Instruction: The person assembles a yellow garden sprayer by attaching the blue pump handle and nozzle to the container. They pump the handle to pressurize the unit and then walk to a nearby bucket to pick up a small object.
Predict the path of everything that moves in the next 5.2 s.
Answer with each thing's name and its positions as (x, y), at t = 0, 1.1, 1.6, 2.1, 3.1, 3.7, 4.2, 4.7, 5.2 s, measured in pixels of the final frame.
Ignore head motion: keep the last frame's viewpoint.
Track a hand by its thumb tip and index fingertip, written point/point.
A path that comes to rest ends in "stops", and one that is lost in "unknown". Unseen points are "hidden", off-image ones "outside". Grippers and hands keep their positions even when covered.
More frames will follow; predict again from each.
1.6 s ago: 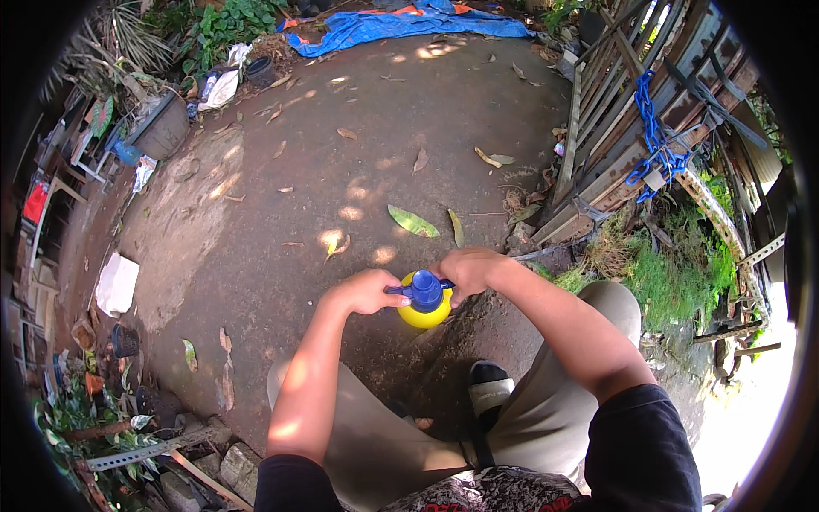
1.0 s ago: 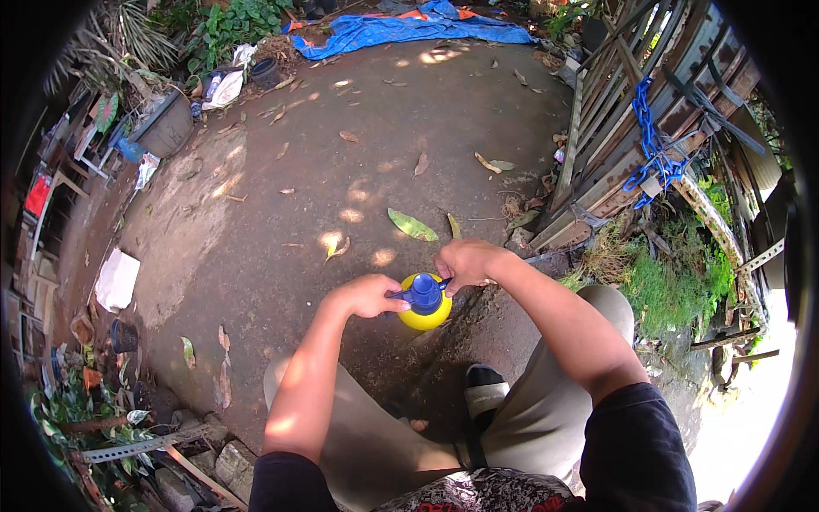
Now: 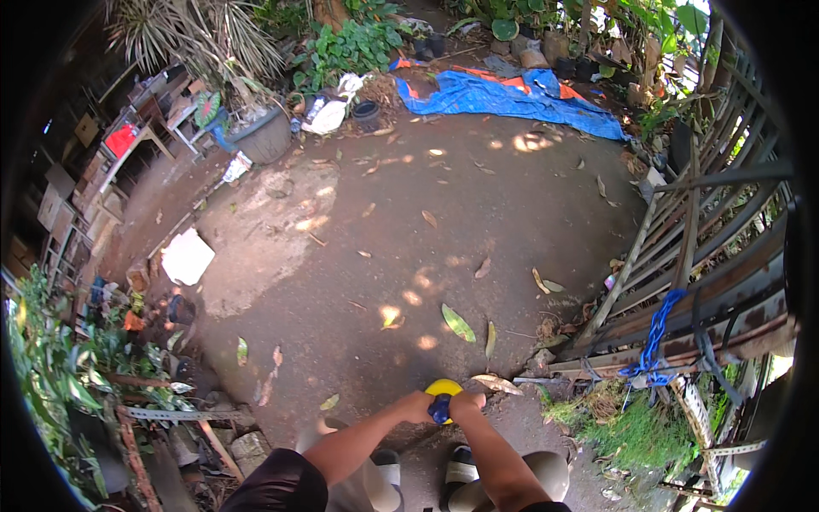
yellow garden sprayer with blue pump: (443, 401) (146, 276) (126, 278) (134, 288) (140, 167) (179, 112) (189, 89) (192, 94) hidden
left hand: (436, 422)/(430, 411) (131, 297)/(145, 305) (123, 270)/(132, 290) (138, 284)/(139, 283) (143, 161)/(146, 164) (159, 106)/(164, 108) (144, 160)/(145, 163) (158, 177)/(161, 178) (135, 199)/(138, 201)
right hand: (453, 410)/(458, 406) (337, 286)/(354, 296) (279, 270)/(282, 274) (245, 118)/(249, 118) (156, 144)/(161, 145) (181, 105)/(183, 106) (188, 87)/(193, 89) (189, 90)/(193, 91) (159, 134)/(162, 134)

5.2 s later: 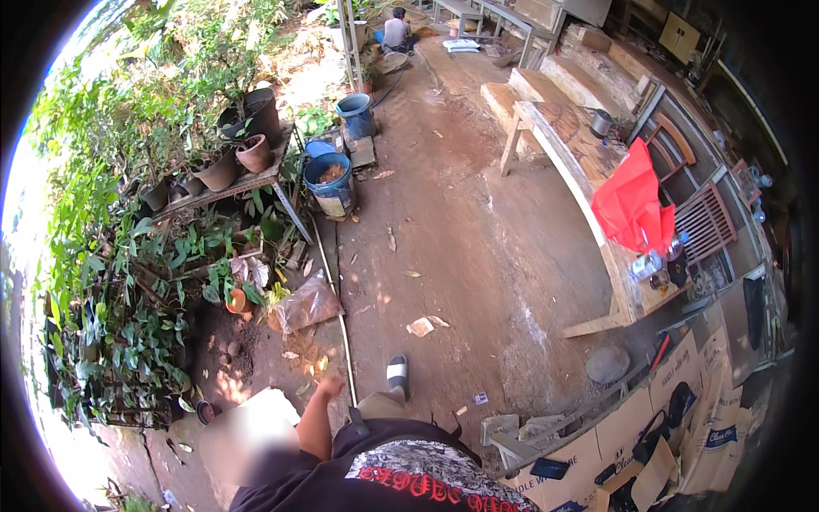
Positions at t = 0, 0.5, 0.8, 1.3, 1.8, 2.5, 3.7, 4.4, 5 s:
yellowish withered leaf: hidden hidden hidden hidden hidden (401, 106) (410, 154) (373, 165) (357, 165)
left hand: (342, 385)/(342, 387) (366, 304)/(363, 306) (326, 342)/(328, 350) (347, 224)/(347, 227) (352, 183)/(353, 188) (374, 133)/(374, 132) (402, 140)/(395, 141) (381, 144)/(373, 150) (371, 140)/(366, 140)
right hand: (514, 447)/(514, 449) (478, 387)/(478, 391) (487, 340)/(488, 345) (487, 175)/(486, 176) (474, 188)/(476, 194) (467, 132)/(470, 133) (409, 150)/(405, 152) (378, 146)/(373, 147) (367, 136)/(366, 141)

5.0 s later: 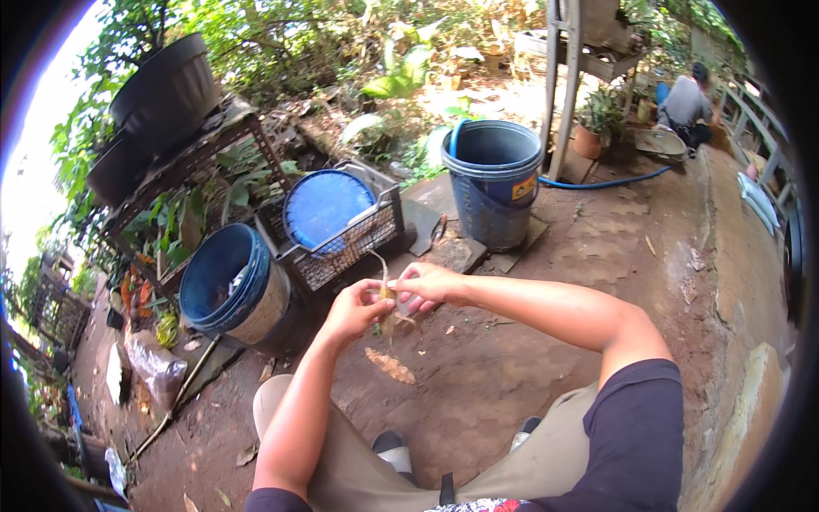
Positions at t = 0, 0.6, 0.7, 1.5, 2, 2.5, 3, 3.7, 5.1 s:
yellowish withered leaf: (386, 302) (226, 251) (222, 290) stops
brown dry leaves: hidden hidden hidden (262, 371) (262, 371) (253, 360) (243, 362) (281, 369) (180, 285)
left hand: (392, 304)/(389, 289) (197, 246)/(212, 255) (185, 270)/(189, 285) (279, 383)/(264, 370) (273, 381)/(256, 344) (256, 352)/(251, 349) (249, 369)/(248, 364) (279, 379)/(277, 374) (178, 299)/(176, 292)
right hand: (388, 286)/(400, 286) (460, 332)/(466, 320) (470, 331)/(475, 318) (470, 320)/(476, 305) (394, 426)/(386, 398) (382, 359)/(377, 338) (376, 360)/(375, 340) (325, 377)/(328, 358) (309, 377)/(316, 360)

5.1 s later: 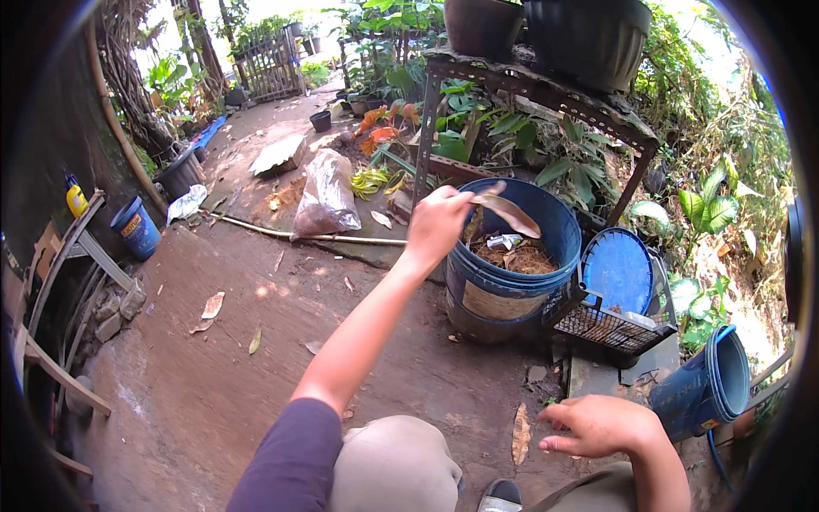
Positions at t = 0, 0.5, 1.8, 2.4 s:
brown dry leaves: (505, 209) (525, 258) stops
left hand: (468, 205)/(471, 195) (473, 213)/(461, 206) (322, 321)/(318, 317) (333, 318)/(328, 312)
right hand: (543, 446)/(548, 424) (523, 460)/(525, 433) (520, 429)/(532, 431) (524, 429)/(533, 433)

